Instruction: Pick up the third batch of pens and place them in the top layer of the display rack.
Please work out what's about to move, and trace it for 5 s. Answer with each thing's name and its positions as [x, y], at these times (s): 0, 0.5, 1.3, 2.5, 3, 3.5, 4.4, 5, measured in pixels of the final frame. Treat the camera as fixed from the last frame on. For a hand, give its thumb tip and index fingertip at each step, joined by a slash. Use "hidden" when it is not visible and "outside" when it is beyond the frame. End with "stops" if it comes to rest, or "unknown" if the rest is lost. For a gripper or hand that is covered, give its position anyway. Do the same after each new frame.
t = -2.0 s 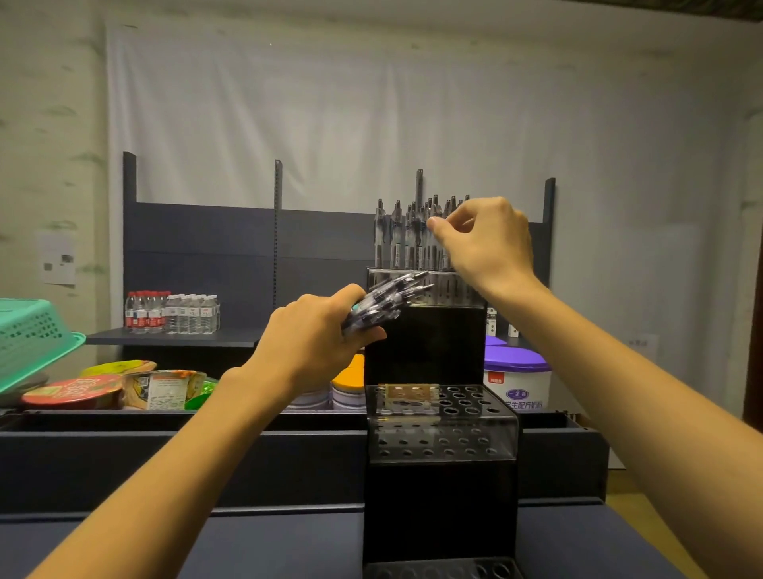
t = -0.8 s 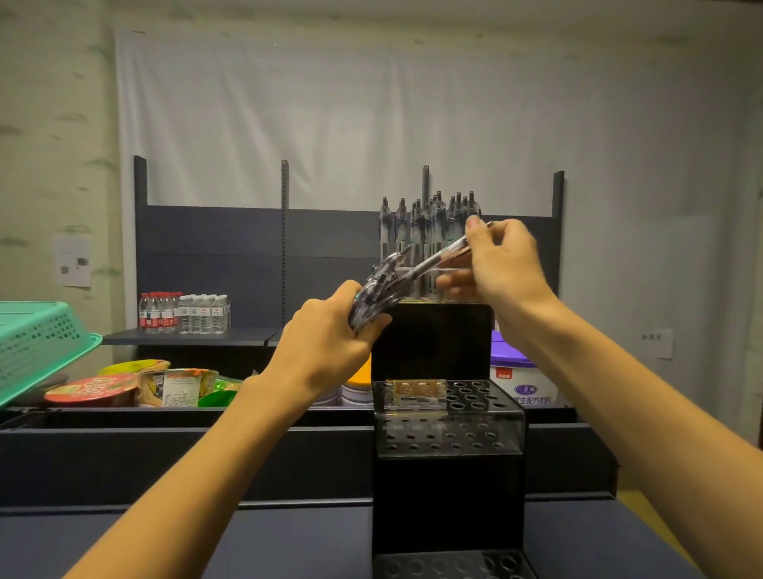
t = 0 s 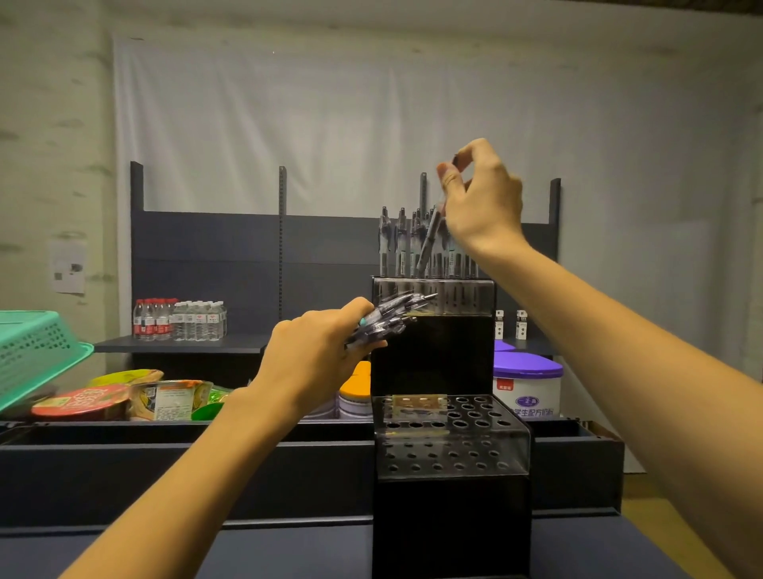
bunch of black gel pens: [384, 320] [384, 318] [373, 298] [386, 304] [381, 314] [381, 319] [364, 322] [379, 316]
black gel pen: [434, 227] [422, 239] [421, 251] hidden hidden hidden hidden hidden
black gel pen: hidden hidden hidden [424, 267] [453, 231] [437, 223] [417, 256] hidden
left hand: [382, 343]/[369, 320] [378, 343]/[367, 319] [381, 325]/[360, 305] [394, 327]/[374, 309] [371, 334]/[362, 311] [382, 332]/[368, 312] [368, 338]/[353, 317] [383, 330]/[366, 314]
right hand: [445, 157]/[453, 161] [406, 198]/[424, 183] [418, 203]/[424, 207] [458, 237]/[447, 239] [495, 165]/[493, 165] [452, 155]/[446, 162] [411, 213]/[418, 219] [392, 275]/[388, 284]

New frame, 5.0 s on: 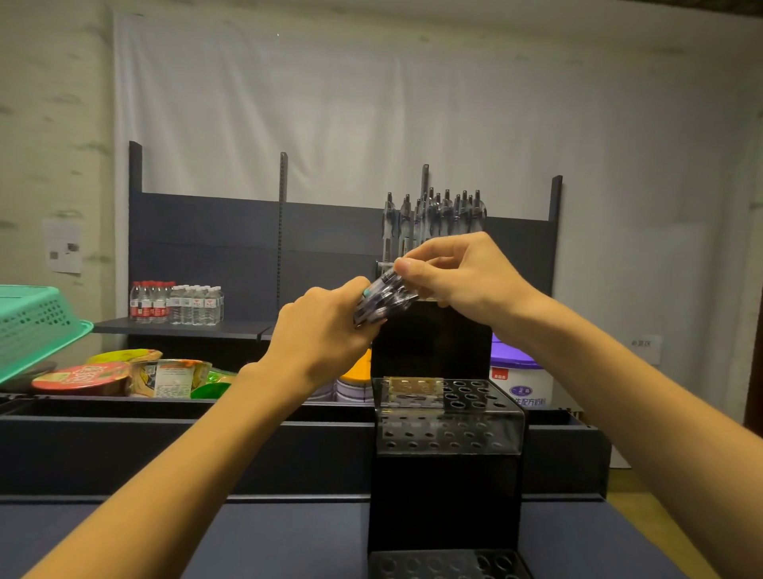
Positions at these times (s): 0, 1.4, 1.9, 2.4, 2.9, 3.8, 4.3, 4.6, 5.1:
bunch of black gel pens: [381, 298] [372, 301] [368, 299] [363, 294] [362, 284] [368, 304] [372, 313] [372, 308] [359, 307]
black gel pen: [386, 283] [437, 211] [414, 208] [407, 232] hidden hidden hidden hidden hidden
black gel pen: hidden hidden hidden hidden [369, 273] [413, 272] [444, 216] [441, 211] [426, 208]
left hand: [385, 312]/[369, 296] [369, 303]/[363, 285] [372, 316]/[365, 289] [367, 314]/[360, 288] [374, 307]/[355, 286] [375, 317]/[356, 300] [384, 335]/[368, 302] [384, 331]/[368, 294] [371, 331]/[356, 296]
right hand: [396, 258]/[393, 267] [477, 133]/[480, 144] [415, 149]/[421, 158] [400, 176]/[414, 180] [384, 242]/[387, 255] [465, 235]/[448, 242] [503, 139]/[496, 148] [483, 129]/[476, 137] [444, 120]/[442, 131]

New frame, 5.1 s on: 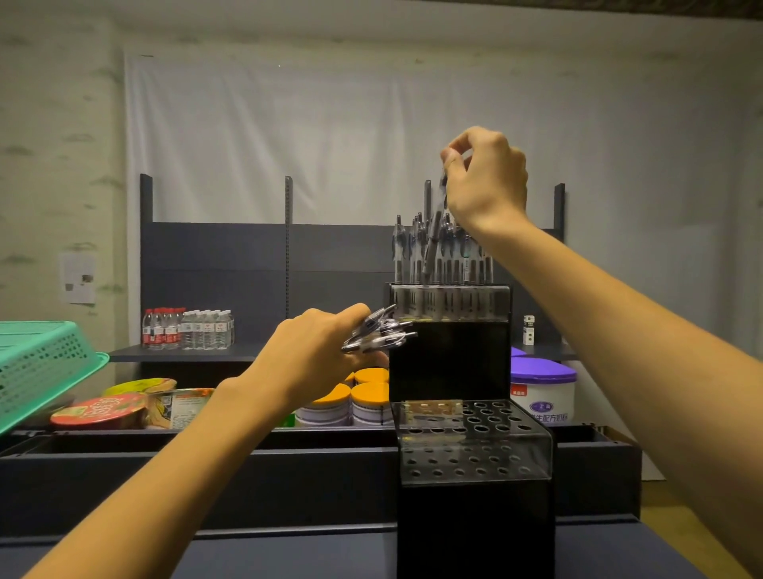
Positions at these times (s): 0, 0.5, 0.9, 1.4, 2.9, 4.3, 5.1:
bunch of black gel pens: [376, 332] [379, 332] [374, 322] [373, 316] [376, 312] [383, 305] [375, 343]
black gel pen: [436, 229] [422, 251] [419, 256] hidden hidden hidden hidden
black gel pen: hidden hidden hidden [380, 310] [407, 234] hidden hidden
black gel pen: hidden hidden hidden hidden hidden [393, 298] [435, 224]
left hand: [389, 356]/[371, 321] [391, 357]/[375, 321] [389, 348]/[367, 318] [397, 341]/[371, 311] [389, 334]/[371, 311] [409, 327]/[378, 316] [396, 366]/[371, 343]
right hand: [451, 144]/[449, 154] [411, 204]/[423, 210] [414, 217]/[424, 212] [394, 300]/[396, 313] [405, 183]/[410, 160] [412, 267]/[407, 293] [473, 147]/[466, 157]

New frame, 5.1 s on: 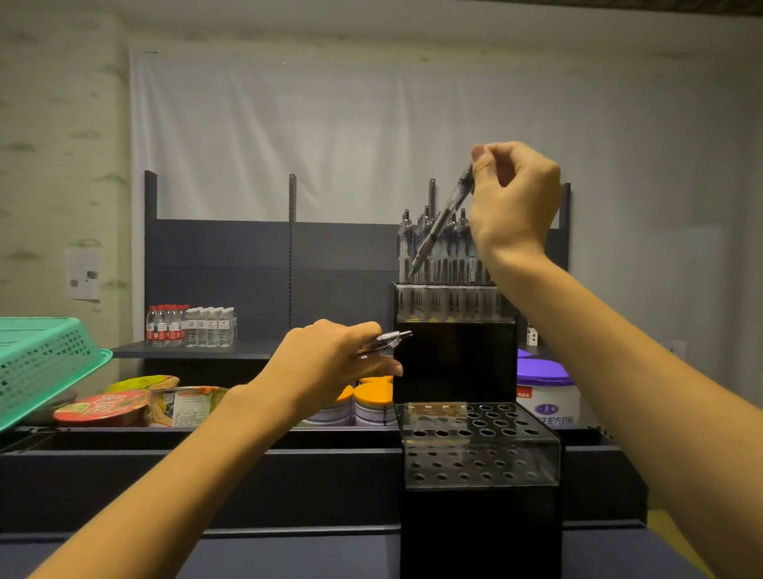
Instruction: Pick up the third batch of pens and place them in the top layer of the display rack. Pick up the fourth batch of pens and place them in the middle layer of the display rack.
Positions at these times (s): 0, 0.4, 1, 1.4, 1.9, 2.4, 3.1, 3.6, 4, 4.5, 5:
bunch of black gel pens: [379, 344] [376, 346] [373, 346] [376, 348] [407, 346] hidden hidden hidden hidden hidden hidden
black gel pen: [441, 223] [423, 234] [404, 238] [407, 251] hidden hidden hidden hidden hidden hidden hidden
black gel pen: [379, 344] [375, 346] [372, 347] [376, 348] [411, 348] [462, 355] [539, 353] [515, 365] [516, 391] [524, 404] hidden
left hand: [400, 368]/[374, 343] [394, 371]/[374, 345] [392, 373]/[370, 351] [398, 376]/[372, 353] [434, 370]/[393, 355] [469, 388]/[416, 367] [390, 432]/[375, 428] [382, 437]/[368, 444] [382, 452]/[367, 457] [306, 560]/[270, 571] outside
right hand: [481, 144]/[474, 154] [441, 158]/[436, 172] [396, 184]/[404, 193] [407, 200]/[420, 209] [429, 287]/[425, 302] [484, 326]/[472, 331] [560, 300]/[551, 299] [500, 317]/[504, 312] [489, 346]/[513, 332] [343, 513]/[370, 506] outside

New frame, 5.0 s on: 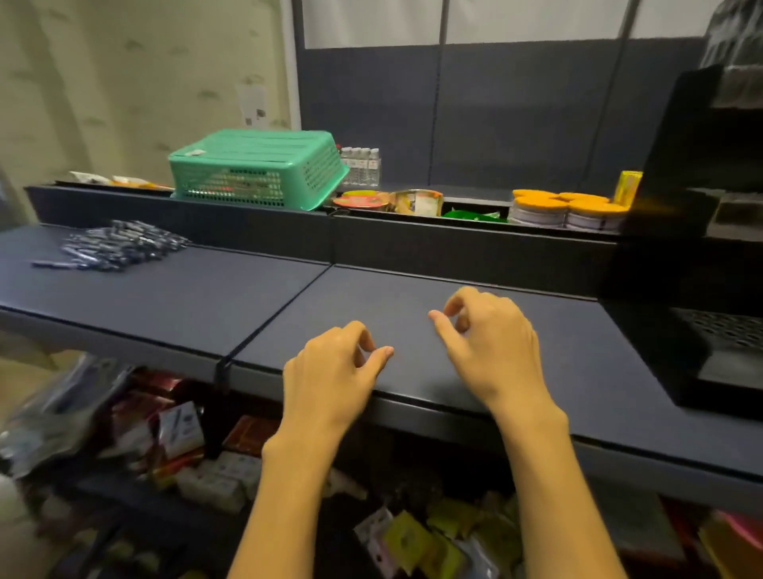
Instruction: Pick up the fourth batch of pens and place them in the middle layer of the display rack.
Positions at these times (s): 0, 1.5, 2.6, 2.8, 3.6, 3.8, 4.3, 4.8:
bunch of black gel pens: [86, 260] [86, 260] [69, 265] [73, 269] [73, 270] [78, 269] [71, 269] [86, 273]
left hand: [391, 342]/[367, 351] [47, 261]/[57, 247] [27, 257]/[64, 252] [40, 261]/[64, 252] [52, 268]/[64, 252] [67, 270]/[81, 256] [38, 266]/[80, 254] [63, 272]/[92, 257]
right hand: [431, 312]/[447, 314] [116, 259]/[129, 256] [136, 273]/[133, 274] [137, 274]/[136, 275] [137, 275]/[139, 276] [136, 273]/[138, 275] stops

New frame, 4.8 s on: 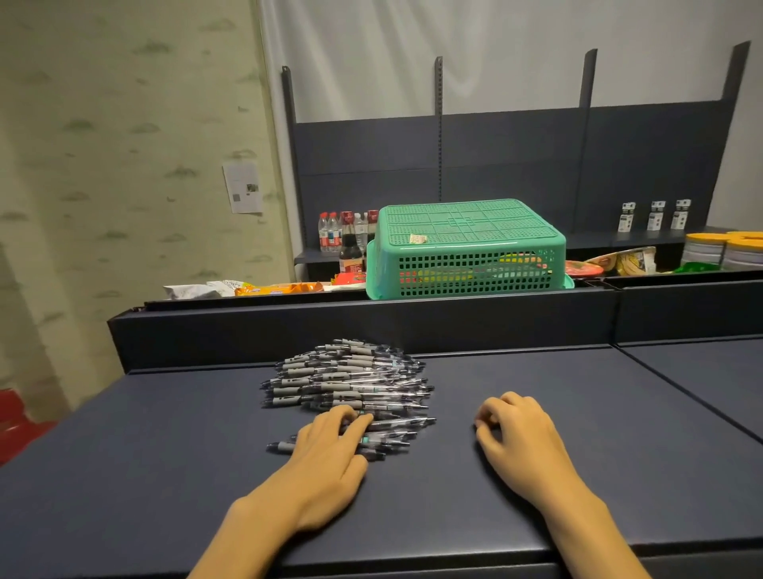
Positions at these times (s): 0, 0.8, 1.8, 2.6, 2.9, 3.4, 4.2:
left hand: [360, 446]/[371, 407] [340, 440]/[341, 402] [382, 428]/[382, 377] [384, 436]/[388, 392] [387, 436]/[385, 400] [388, 439]/[383, 409] [369, 437]/[370, 406]

